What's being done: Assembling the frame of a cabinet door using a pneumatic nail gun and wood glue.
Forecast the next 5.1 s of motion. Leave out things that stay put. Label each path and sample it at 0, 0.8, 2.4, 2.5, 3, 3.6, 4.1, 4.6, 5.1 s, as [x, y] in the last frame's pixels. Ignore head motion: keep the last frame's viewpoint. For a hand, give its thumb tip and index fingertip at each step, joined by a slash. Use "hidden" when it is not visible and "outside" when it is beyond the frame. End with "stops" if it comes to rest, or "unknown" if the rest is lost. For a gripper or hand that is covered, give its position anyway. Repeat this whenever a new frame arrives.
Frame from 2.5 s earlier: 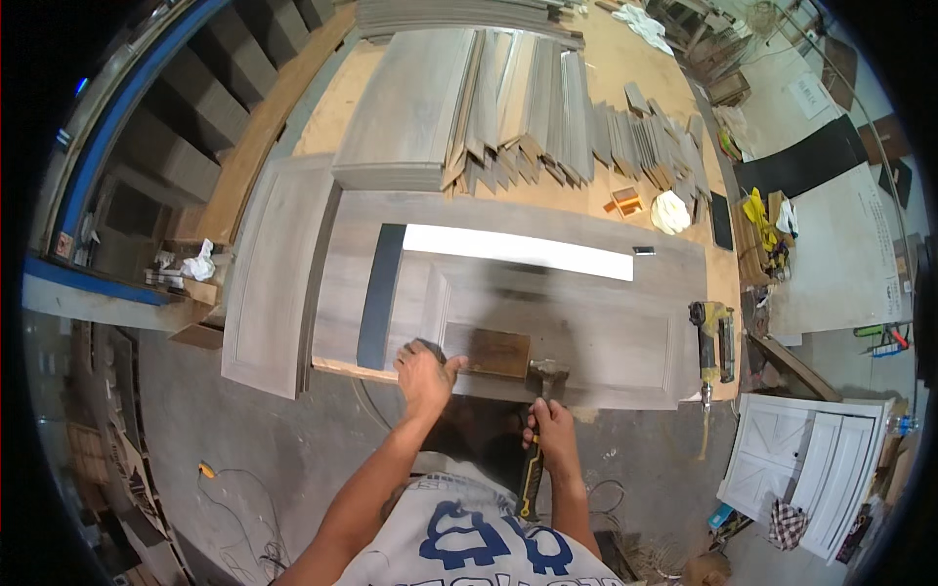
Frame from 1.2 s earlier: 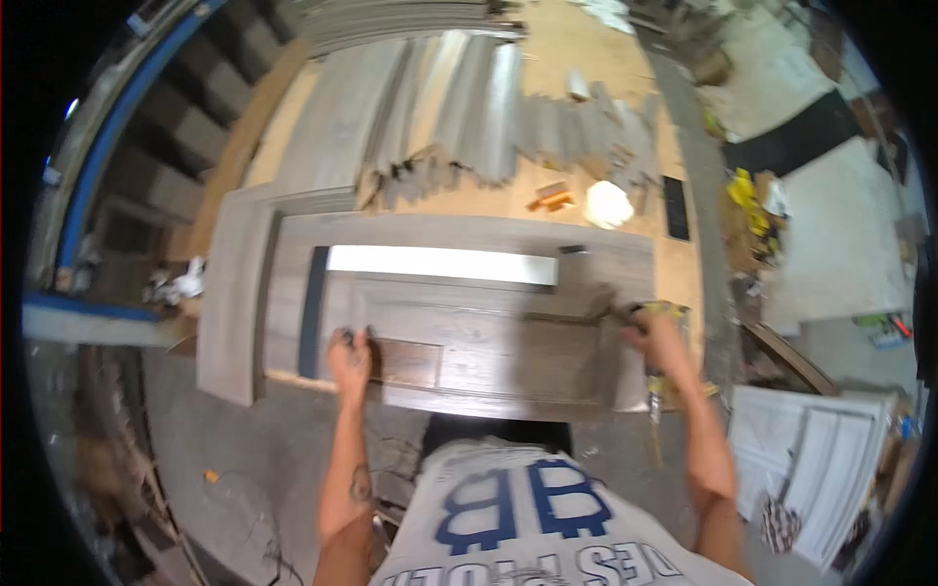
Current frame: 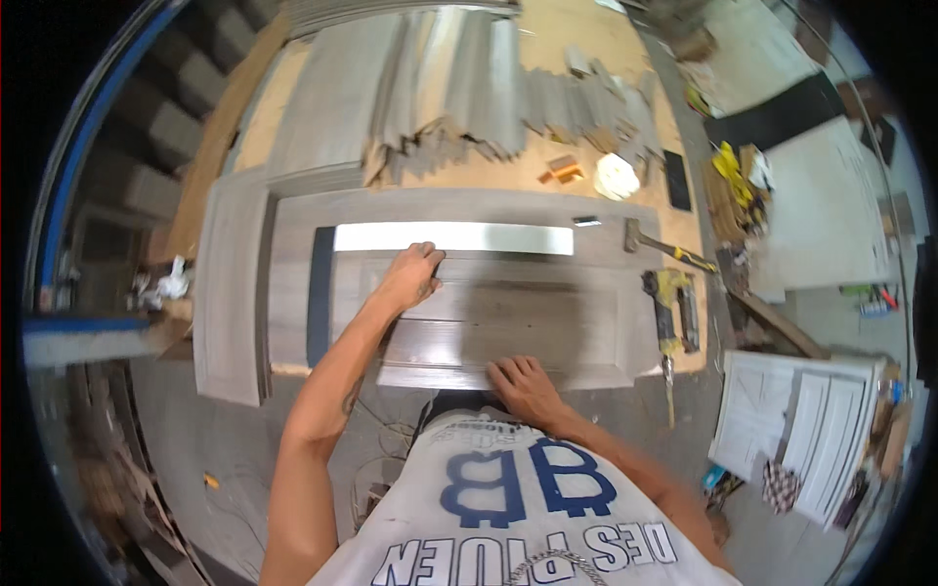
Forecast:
grey framed cabinet door: [510, 322] [545, 332] [491, 330] [494, 334] [458, 361] [216, 341] [206, 312] [215, 291] [224, 283]
left hand: [438, 287]/[440, 265] [571, 286]/[580, 261] [397, 328]/[358, 322] [392, 343]/[354, 343] [352, 383]/[324, 376] [250, 450]/[256, 443] [229, 411]/[223, 412] [234, 391]/[222, 389] [233, 387]/[226, 386]
right hand: [499, 393]/[494, 365] [598, 372]/[624, 344] [609, 339]/[635, 318] [610, 337]/[635, 317] [611, 335]/[625, 339] [233, 215]/[256, 190] [257, 262]/[265, 226] [261, 251]/[282, 220] [261, 248]/[285, 220]

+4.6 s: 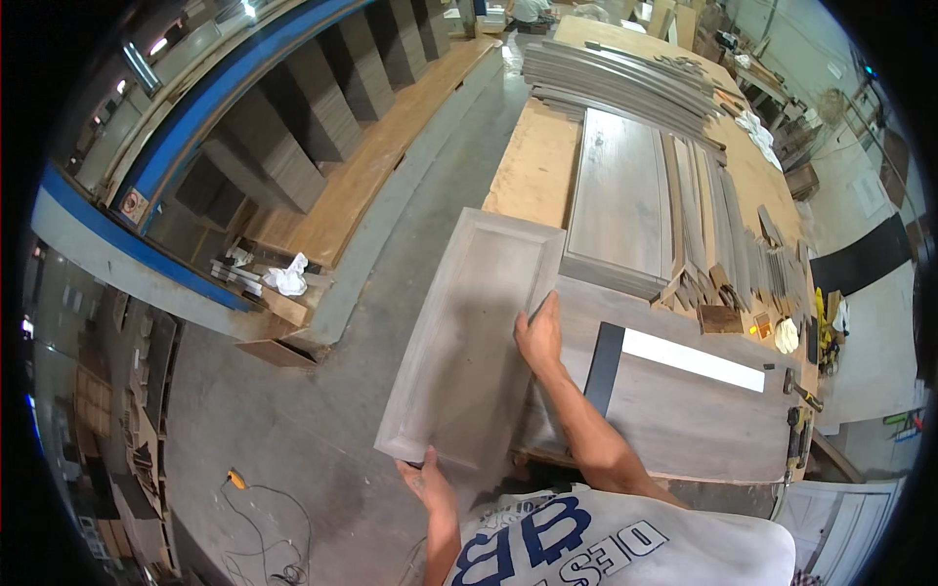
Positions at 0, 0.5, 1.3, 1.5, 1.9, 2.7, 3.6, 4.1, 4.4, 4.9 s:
long mitred frame strip: hidden hidden hidden hidden [764, 251] [802, 289] [846, 512] [810, 517] [775, 498] [752, 483]
short mitred frame strip: hidden hidden hidden hidden hidden hidden [735, 353] [710, 422] [729, 434] [731, 435]
left hand: [432, 450]/[405, 441] [430, 444]/[406, 437] [641, 378]/[626, 362] [726, 442]/[720, 430] [732, 438]/[727, 427] [743, 316]/[735, 316] [713, 343]/[708, 348] [723, 431]/[728, 412] [735, 441]/[745, 422] [736, 444]/[749, 425]
right hand: [523, 315]/[556, 294] [515, 309]/[546, 292] [783, 450]/[791, 443] [805, 421]/[811, 411] [792, 401]/[789, 389] [799, 378]/[796, 366] [810, 498]/[805, 486] [789, 511]/[786, 498] [753, 506]/[746, 496] [741, 511]/[733, 503]

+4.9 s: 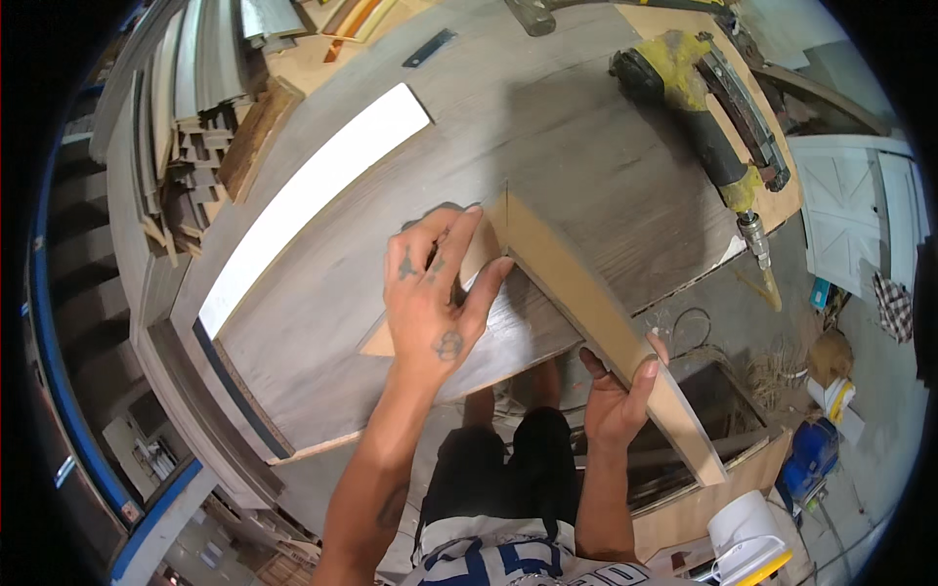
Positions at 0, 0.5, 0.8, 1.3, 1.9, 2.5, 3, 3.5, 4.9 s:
yellow pneumatic nail gun: [703, 110] [703, 110] [703, 110] [703, 110] [703, 110] [708, 100] [699, 135] [622, 154] [635, 117]
long mitred frame strip: [616, 334] [619, 329] [618, 324] [608, 325] [620, 332] [677, 376] [637, 290] [595, 247] [542, 271]
short mitred frame strip: [440, 283] [443, 272] [440, 270] [434, 282] [438, 283] [440, 288] [446, 278] [446, 277] [471, 293]
left hand: [500, 267]/[481, 214] [498, 273]/[475, 220] [498, 273]/[475, 220] [500, 276]/[474, 217] [527, 287]/[520, 230] [519, 277]/[514, 230] [520, 294]/[515, 237] [527, 300]/[514, 245] [549, 304]/[534, 247]
right hand: [659, 366]/[646, 333] [659, 367]/[648, 330] [658, 370]/[648, 330] [660, 370]/[653, 337] [660, 370]/[646, 338] [689, 149]/[706, 89] [698, 133]/[723, 114] [626, 173]/[662, 134] [587, 336]/[586, 261]

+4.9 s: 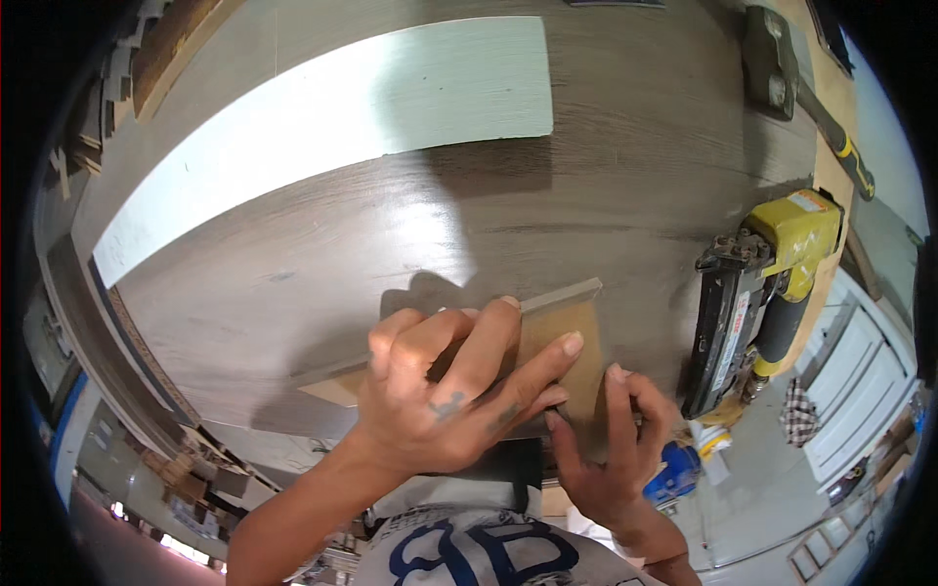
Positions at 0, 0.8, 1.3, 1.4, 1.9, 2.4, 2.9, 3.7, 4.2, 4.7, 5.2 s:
yellow pneumatic nail gun: [762, 286] [759, 283] [731, 291] [734, 295] [727, 297] [723, 298] [716, 296] [764, 236] [794, 247] stops
long mitred frame strip: [586, 425] [565, 412] [549, 409] [551, 409] [554, 410] [555, 410] [557, 410] [575, 409] [569, 358] [318, 165] [317, 187]
short mitred frame strip: [462, 352] [438, 334] [430, 334] [433, 335] [433, 334] [428, 335] [430, 334] [426, 329] [328, 373] [171, 338] [176, 340]
left hand: [548, 397]/[570, 346] [524, 388]/[546, 336] [511, 393]/[534, 338] [516, 392]/[536, 337] [516, 394]/[539, 339] [511, 393]/[534, 341] [509, 388]/[540, 341] [527, 363]/[558, 325] [388, 356]/[374, 318] [202, 347]/[159, 321] [196, 343]/[155, 316]
right hand: [562, 418]/[607, 368] [772, 313]/[814, 282] [726, 330]/[788, 276] [725, 326]/[789, 278] [715, 336]/[781, 291] [716, 336]/[779, 289] [715, 337]/[776, 279] [773, 267]/[817, 225] [583, 444]/[606, 412] [322, 278]/[279, 237] [251, 267]/[228, 253]

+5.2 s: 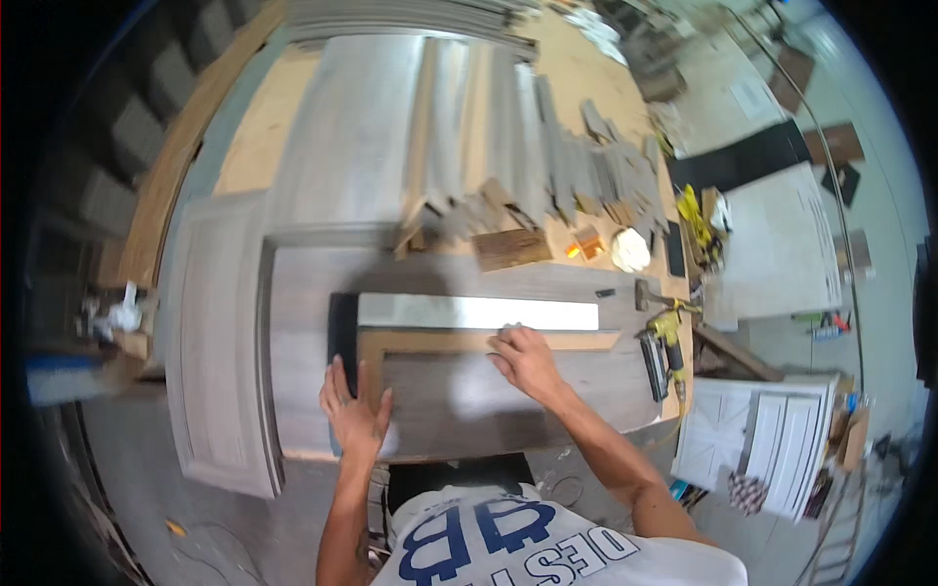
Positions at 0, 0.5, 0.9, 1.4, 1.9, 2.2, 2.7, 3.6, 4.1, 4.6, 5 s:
long mitred frame strip: [491, 341] [559, 339] stops
long mitred frame strip: [525, 146] [560, 174] [536, 355] [534, 314] [643, 430] [733, 501] [663, 442] [621, 432] stops
short mitred frame strip: hidden hidden [623, 171] [615, 195] [583, 272] [597, 259] [565, 399] [578, 394] [580, 392] [579, 394] [572, 398]
left hand: [390, 396]/[364, 363] [510, 308]/[494, 275] [638, 197]/[608, 174] [604, 194]/[603, 194] [595, 264]/[572, 245] [598, 279]/[585, 266] [570, 411]/[579, 378] [573, 409]/[584, 378] [579, 413]/[584, 379] [583, 422]/[596, 386] [586, 421]/[600, 390]
right hand: [496, 357]/[496, 346] [542, 250]/[545, 238] [530, 388]/[514, 360] [502, 363]/[530, 329] [612, 516]/[603, 483] [659, 534]/[656, 515] [641, 459]/[640, 448] [608, 465]/[605, 460] [613, 470]/[609, 463] [616, 467]/[610, 463] [615, 462]/[612, 458]

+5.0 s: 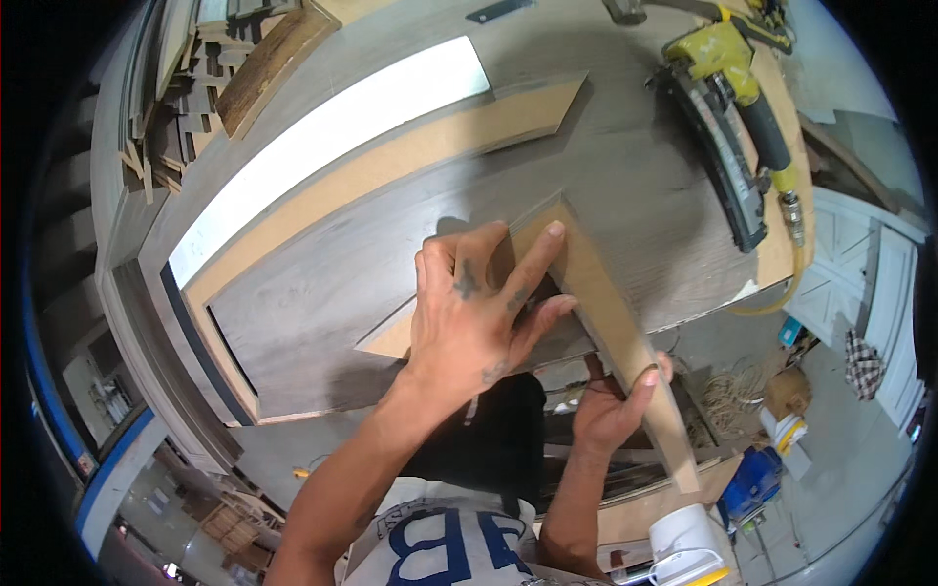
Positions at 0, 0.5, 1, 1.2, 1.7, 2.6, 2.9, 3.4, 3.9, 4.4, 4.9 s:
yellow pneumatic nail gun: [728, 120] [728, 120] [728, 120] [728, 120] [728, 120] [728, 120] [728, 120] [737, 152] [677, 187] [670, 179] [730, 138]
long mitred frame strip: [627, 340] [632, 344] [630, 339] [627, 336] [628, 337] [637, 345] [621, 328] [615, 332] [636, 343] [633, 343] [657, 391]
short mitred frame strip: [462, 281] [461, 283] [465, 281] [465, 280] [464, 282] [474, 283] [474, 290] [477, 300] [465, 284] stops
left hand: [553, 309]/[556, 235] [549, 305]/[548, 224] [549, 303]/[515, 215] [551, 306]/[517, 217] [556, 307]/[518, 221] [558, 302]/[568, 240] [554, 310]/[561, 247] [559, 321]/[567, 265] [540, 322]/[549, 261] [542, 317]/[547, 256] [549, 298]/[554, 244]
right hand: [655, 374]/[657, 354] [660, 375]/[658, 355] [665, 379]/[664, 346] [663, 377]/[660, 352] [665, 376]/[663, 348] [667, 374]/[655, 336] [674, 386]/[690, 363] [768, 187]/[787, 138] [681, 219]/[728, 172] [683, 216]/[729, 168] [753, 150]/[780, 125]

